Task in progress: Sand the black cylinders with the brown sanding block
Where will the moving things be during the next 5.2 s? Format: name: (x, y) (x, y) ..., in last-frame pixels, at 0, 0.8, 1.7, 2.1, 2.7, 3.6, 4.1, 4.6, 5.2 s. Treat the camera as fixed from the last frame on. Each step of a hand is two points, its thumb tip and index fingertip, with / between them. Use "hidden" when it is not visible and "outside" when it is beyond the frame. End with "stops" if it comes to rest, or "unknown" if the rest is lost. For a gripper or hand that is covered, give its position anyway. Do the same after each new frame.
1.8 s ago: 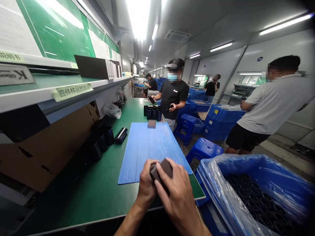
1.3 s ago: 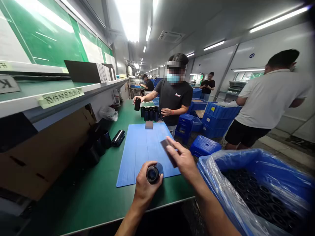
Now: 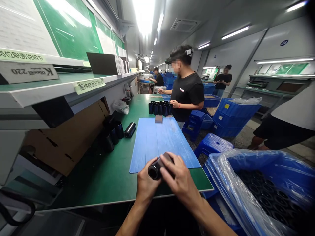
glossy black cylinder: (156, 170) (156, 171) (155, 165) (157, 165) (157, 165) (160, 164) (162, 164) (160, 162) (162, 164)
brown sanding block: (166, 163) (164, 164) (162, 156) (162, 155) (163, 152) (167, 163) (162, 174) (170, 158) (195, 153)
right hand: (163, 170)/(159, 156) (165, 166)/(161, 153) (160, 168)/(155, 155) (160, 163)/(154, 153) (164, 152)/(161, 144) (168, 174)/(161, 160) (168, 172)/(161, 159) (166, 171)/(160, 158) (198, 148)/(190, 144)

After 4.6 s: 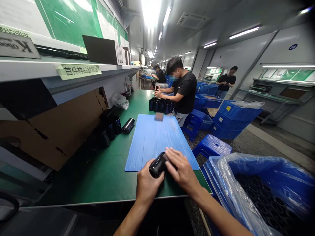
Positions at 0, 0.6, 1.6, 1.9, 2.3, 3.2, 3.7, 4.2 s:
brown sanding block: (170, 161) (196, 158) (196, 157) (169, 162) (163, 178) (172, 158) (161, 175) (181, 149)
right hand: (164, 175)/(158, 161) (200, 153)/(191, 147) (201, 149)/(193, 147) (168, 172)/(164, 157) (166, 175)/(162, 160) (167, 172)/(163, 157) (165, 174)/(161, 158) (179, 149)/(181, 140)

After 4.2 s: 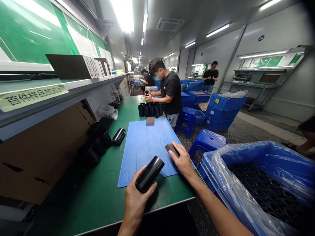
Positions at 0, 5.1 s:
brown sanding block: (173, 151) (172, 160)

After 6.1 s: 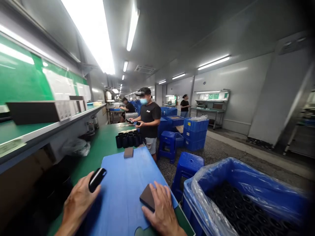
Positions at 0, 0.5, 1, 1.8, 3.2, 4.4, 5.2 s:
brown sanding block: (149, 198) (165, 193) (149, 213) (128, 227) (150, 195) outside outside
glossy black cylinder: (96, 180) (121, 227) outside (118, 234) (120, 228) (125, 231) (121, 231)
left hand: (102, 181)/(97, 172) outside/(108, 222) outside/(117, 220) (120, 233)/(117, 223) outside/(110, 224) outside/(113, 227) outside/(113, 225)
right hand: (147, 205)/(151, 183) (167, 191)/(159, 184) (154, 203)/(139, 204) outside/(112, 228) (150, 191)/(147, 181) outside outside

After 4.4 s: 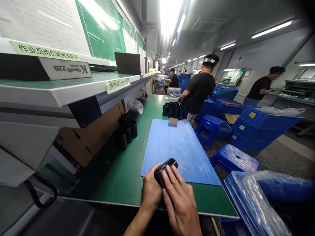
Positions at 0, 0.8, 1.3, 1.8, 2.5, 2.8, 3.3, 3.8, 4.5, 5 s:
brown sanding block: (166, 177) (163, 178) (168, 168) (167, 168) (172, 171) (166, 173) (169, 167) (195, 149) (174, 158) (178, 152)
left hand: (162, 170)/(163, 163) (166, 172)/(163, 163) (167, 174)/(164, 162) (166, 172)/(164, 162) (168, 174)/(163, 163) (168, 173)/(165, 164) (170, 174)/(165, 164) (172, 176)/(164, 163) stops
right hand: (163, 181)/(158, 163) (167, 185)/(163, 166) (169, 178)/(163, 162) (168, 175)/(165, 158) (174, 179)/(174, 160) (170, 172)/(165, 156) (170, 173)/(165, 157) (194, 153)/(193, 142) (174, 168)/(169, 155) (180, 158)/(176, 147)

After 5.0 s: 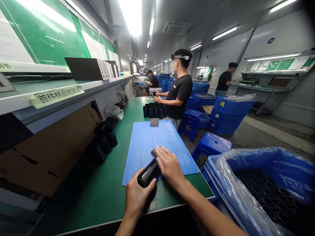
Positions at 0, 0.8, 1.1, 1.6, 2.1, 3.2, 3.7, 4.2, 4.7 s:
brown sanding block: (157, 155) (156, 160) (158, 168) (165, 144) (154, 175) (167, 155) (165, 164) (158, 173) (164, 169)
left hand: (154, 180)/(148, 170) (154, 180)/(147, 170) (155, 179)/(147, 170) (155, 180)/(146, 170) (155, 181)/(148, 170) (154, 174)/(147, 167) (151, 176)/(144, 169) (152, 176)/(149, 173) (154, 173)/(154, 170)
right hand: (160, 160)/(155, 151) (158, 169)/(153, 156) (158, 168)/(153, 155) (165, 148)/(162, 140) (158, 177)/(155, 162) (174, 148)/(164, 146) (166, 169)/(165, 153) (157, 186)/(145, 171) (161, 179)/(151, 164)

